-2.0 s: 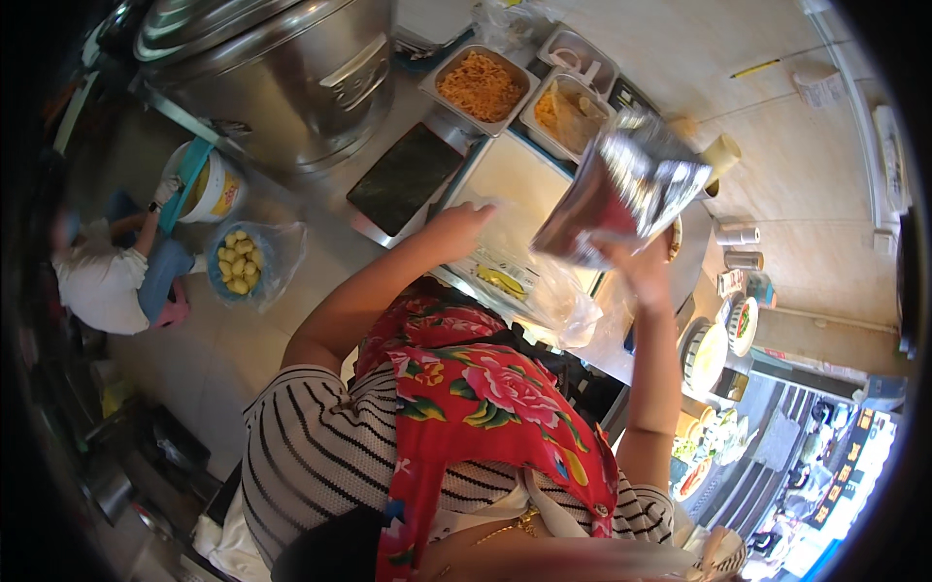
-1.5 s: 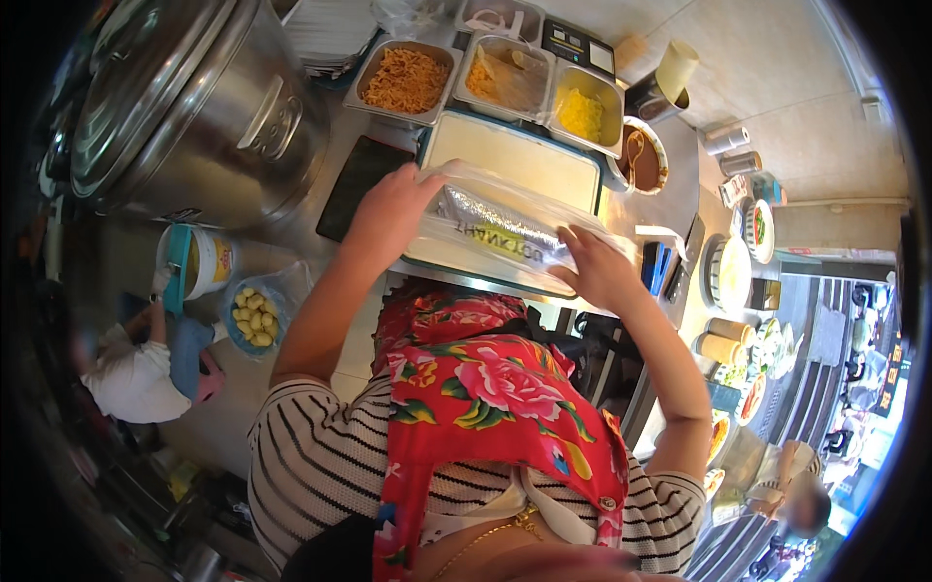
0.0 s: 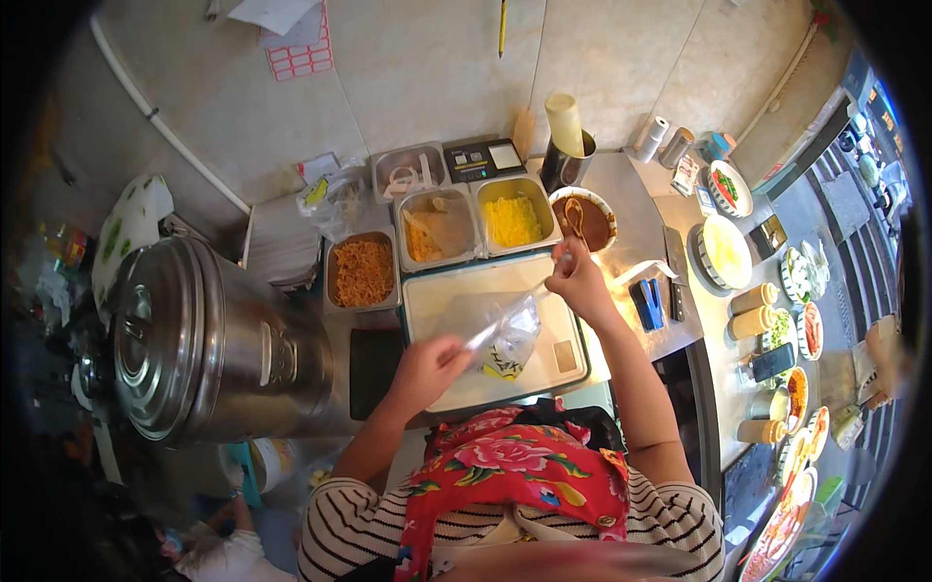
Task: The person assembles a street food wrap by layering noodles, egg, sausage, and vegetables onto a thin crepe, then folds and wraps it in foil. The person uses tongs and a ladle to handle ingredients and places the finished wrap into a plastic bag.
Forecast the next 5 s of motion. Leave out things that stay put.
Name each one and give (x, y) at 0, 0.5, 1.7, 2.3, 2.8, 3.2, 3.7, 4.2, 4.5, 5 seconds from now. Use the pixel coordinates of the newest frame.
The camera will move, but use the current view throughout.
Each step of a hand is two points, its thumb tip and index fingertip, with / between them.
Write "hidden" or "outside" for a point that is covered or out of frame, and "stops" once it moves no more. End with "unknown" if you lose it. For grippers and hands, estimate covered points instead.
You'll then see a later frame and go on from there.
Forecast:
silver foil pouch: (492, 332) (501, 325) (514, 322) (514, 317) (500, 317) (502, 309) (521, 308) (534, 290) (543, 308) (539, 313)
clear plastic bag with yellow smiley: (495, 338) (505, 330) (515, 326) (513, 326) (509, 322) (510, 315) (516, 315) (522, 299) (512, 329) (505, 341)
white paper receipt: outside outside hidden hidden (496, 110) (500, 132) (510, 145) (530, 306) (542, 316) (538, 325)
blue stapler: (647, 303) (647, 303) (647, 303) (647, 303) (647, 303) (647, 303) (647, 303) (647, 303) (659, 300) (622, 297)
left hand: (469, 360)/(466, 352) (503, 322)/(489, 286) (516, 328)/(505, 306) (513, 325)/(507, 291) (522, 320)/(527, 308) (526, 322)/(532, 303) (521, 306)/(522, 297) (515, 272)/(515, 275) (533, 303)/(527, 299) (533, 312)/(528, 302)
right hand: (542, 289)/(549, 268) (533, 328)/(497, 286) (555, 297)/(541, 294) (546, 58)/(542, 44) (515, 138)/(515, 141) (516, 157)/(515, 158) (513, 158)/(514, 159) (549, 325)/(544, 328) (666, 279)/(680, 275) (624, 313)/(620, 285)

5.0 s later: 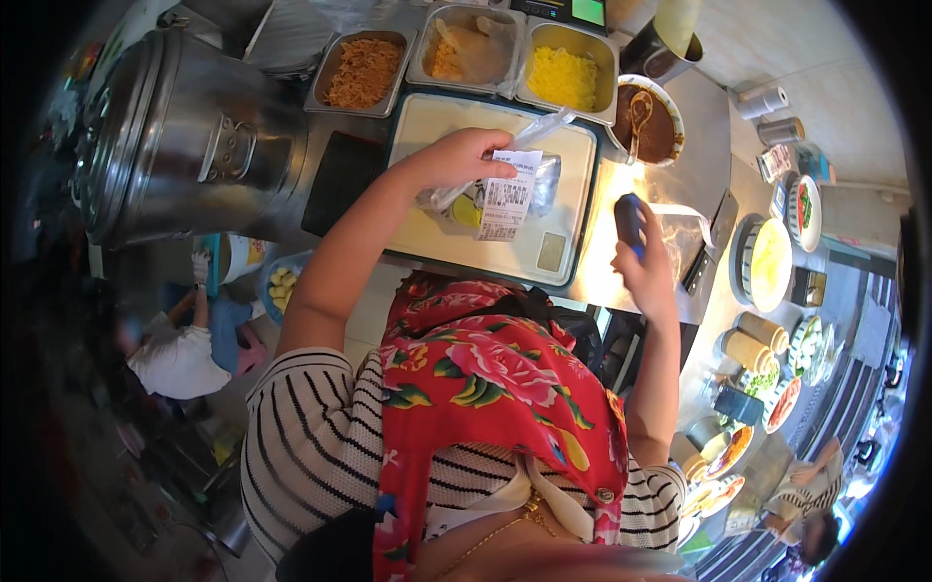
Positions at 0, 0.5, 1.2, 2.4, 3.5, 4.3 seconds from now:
silver foil pouch: (524, 185) (466, 196) (503, 186) (806, 383) (729, 499) (729, 499)
clear plastic bag with yellow smiley: (469, 196) (457, 206) (463, 188) (813, 389) (729, 499) (729, 499)
white paper receipt: (507, 196) (482, 220) (491, 185) (817, 418) hidden hidden
blue stapler: (631, 226) (518, 207) (619, 229) hidden hidden hidden
left hand: (511, 178)/(513, 164) (486, 215)/(508, 181) (511, 161)/(513, 172) (849, 387)/(844, 390) (548, 501)/(546, 503) (637, 429)/(643, 434)
right hand: (620, 245)/(635, 209) (508, 225)/(536, 209) (596, 235)/(625, 229) (605, 462)/(607, 458) (520, 446)/(518, 441) (497, 405)/(500, 404)

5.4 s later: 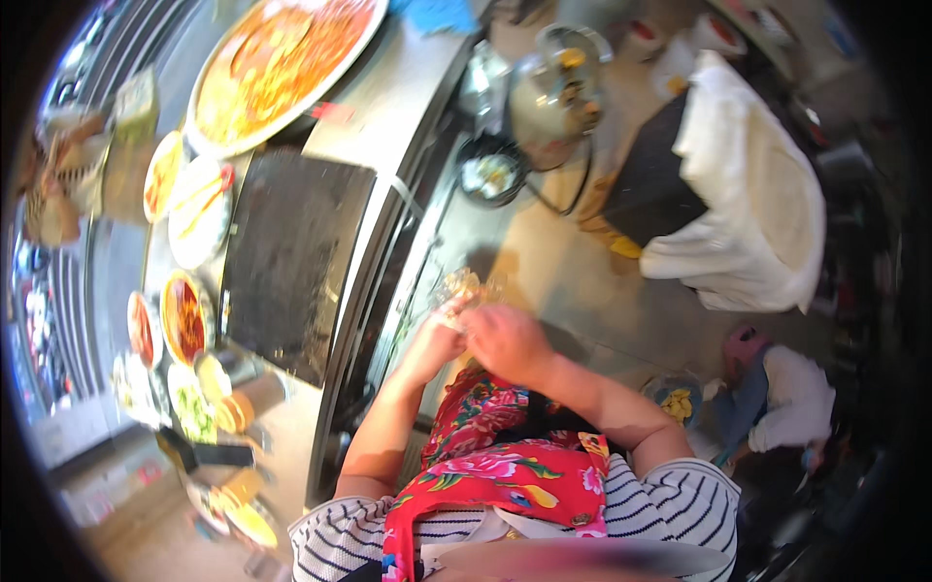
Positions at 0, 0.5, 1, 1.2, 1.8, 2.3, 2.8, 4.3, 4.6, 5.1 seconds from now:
thin round crepe: hidden (772, 186) (772, 186) (772, 186) (774, 184) (766, 186) (766, 189) (784, 116) (806, 132) (546, 170)
left hand: (472, 308)/(477, 282) (664, 272)/(685, 231) (831, 111)/(810, 103) (804, 68)/(811, 82) (817, 173)/(811, 177) (792, 206)/(789, 202) (783, 200)/(779, 202) (840, 81)/(838, 84) (866, 106)/(851, 98) (555, 209)/(521, 191)
right hand: (469, 336)/(468, 323) (691, 293)/(701, 256) (807, 207)/(816, 196) (794, 219)/(791, 210) (807, 212)/(810, 213) (807, 202)/(806, 202) (809, 210)/(809, 204) (796, 229)/(797, 210) (852, 136)/(860, 121) (576, 141)/(555, 149)

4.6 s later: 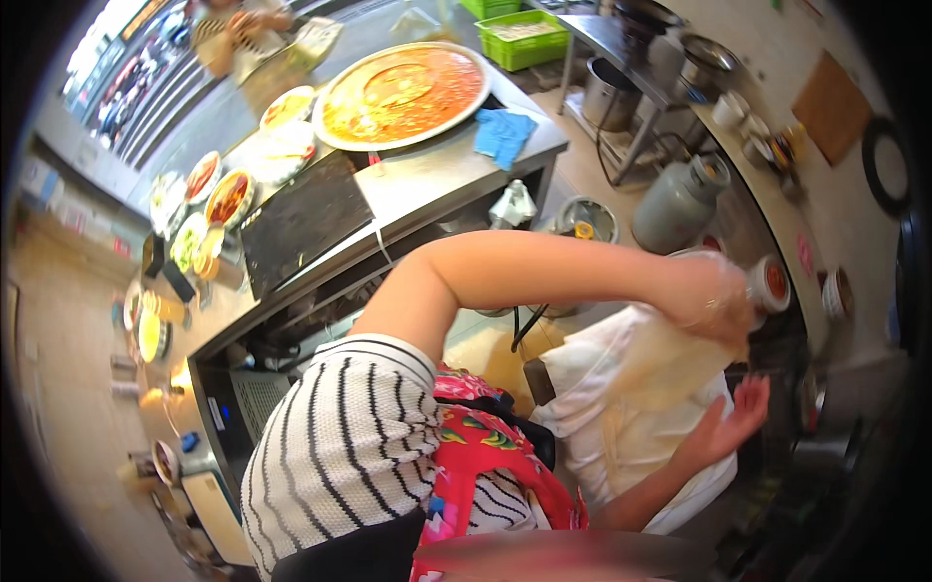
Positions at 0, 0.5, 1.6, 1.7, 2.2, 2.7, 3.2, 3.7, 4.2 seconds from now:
thin round crepe: (670, 371) (379, 262) (281, 214) (289, 226) (289, 226) (297, 232) stops
left hand: (734, 353)/(723, 340) (283, 243)/(297, 237) (227, 239)/(232, 231) (231, 262)/(237, 253) (248, 241)/(249, 226) (243, 251)/(240, 247) (247, 255)/(249, 256) (248, 266)/(253, 263) (251, 271)/(258, 271)
right hand: (721, 394)/(759, 384) (351, 240)/(344, 239) (282, 197)/(282, 194) (298, 213)/(299, 213) (294, 199)/(286, 195) (310, 206)/(306, 205) (309, 207)/(306, 204) (314, 220)/(313, 220) (187, 101)/(182, 100)

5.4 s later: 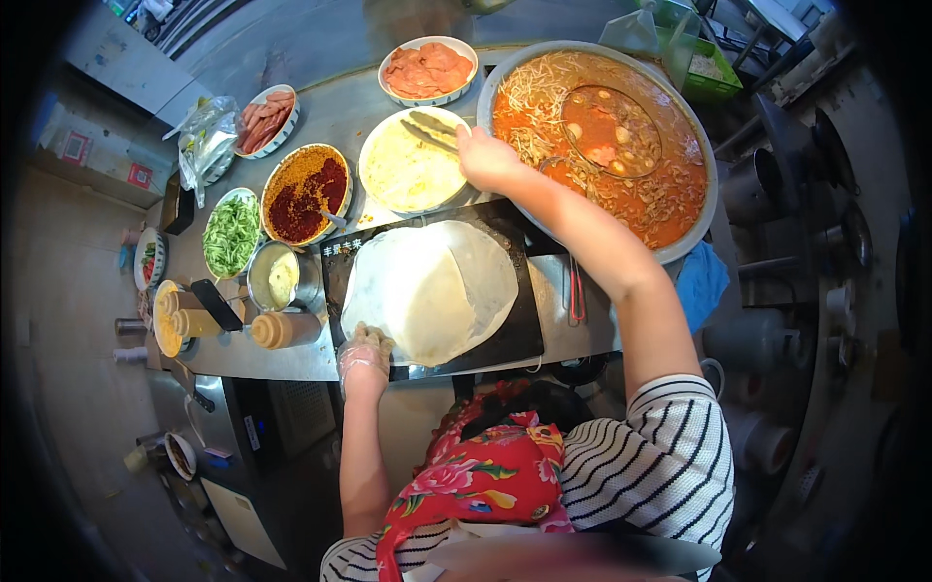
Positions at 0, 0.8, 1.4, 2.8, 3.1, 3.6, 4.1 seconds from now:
metal tongs with red handles: (441, 135) (621, 154) (455, 296) (443, 286) (488, 314) (645, 120) (670, 135)
braised egg: (574, 131) (609, 140) (423, 297) (411, 314) (417, 299) (440, 274) (415, 368)
sauce-covered meat slice: hidden hidden hidden hidden hidden (609, 141) (627, 124)
left hand: (387, 342)/(381, 340) (396, 330)/(388, 328) (430, 304)/(418, 285) (408, 324)/(397, 300) (401, 296)/(403, 276) (431, 260)/(429, 242) (616, 125)/(621, 116)
right hand: (467, 152)/(468, 139) (647, 172)/(643, 152) (476, 332)/(471, 292) (460, 322)/(459, 281) (473, 332)/(469, 309) (656, 121)/(648, 118) (694, 149)/(678, 125)

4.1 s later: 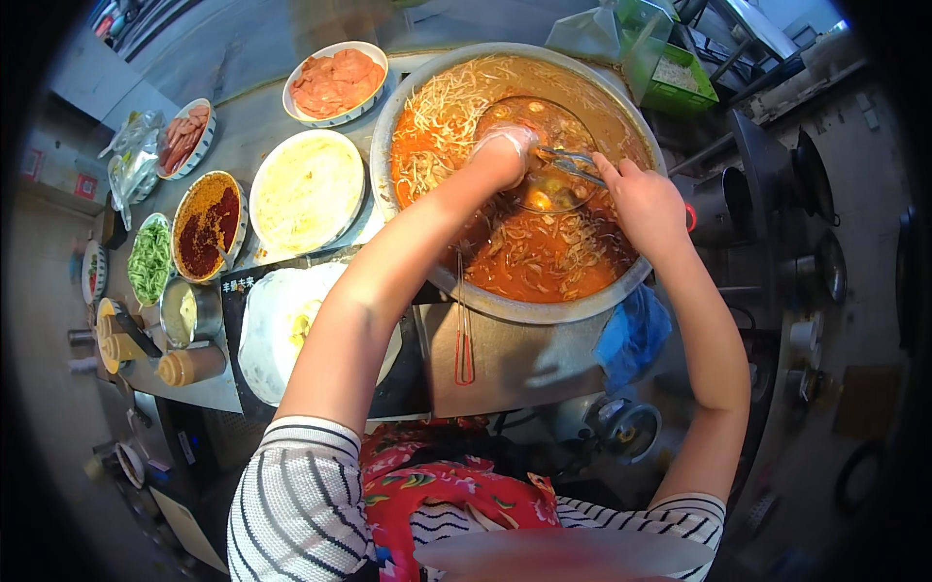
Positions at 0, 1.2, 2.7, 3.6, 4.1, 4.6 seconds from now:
metal tongs with red handles: (597, 172) (524, 284) (315, 408) (319, 417) (313, 408) (331, 417)
sauce-covered meat slice: (542, 154) (471, 195) (308, 380) (300, 376) (306, 366) (308, 361)
left hand: (523, 157)/(533, 144) (356, 153)/(361, 145) (289, 383)/(293, 375) (288, 389)/(283, 375) (288, 395)/(286, 373) (294, 388)/(286, 363)
right hand: (624, 195)/(605, 161) (540, 329)/(530, 275) (341, 435)/(334, 405) (345, 449)/(338, 411) (343, 425)/(326, 397) (340, 445)/(343, 414)

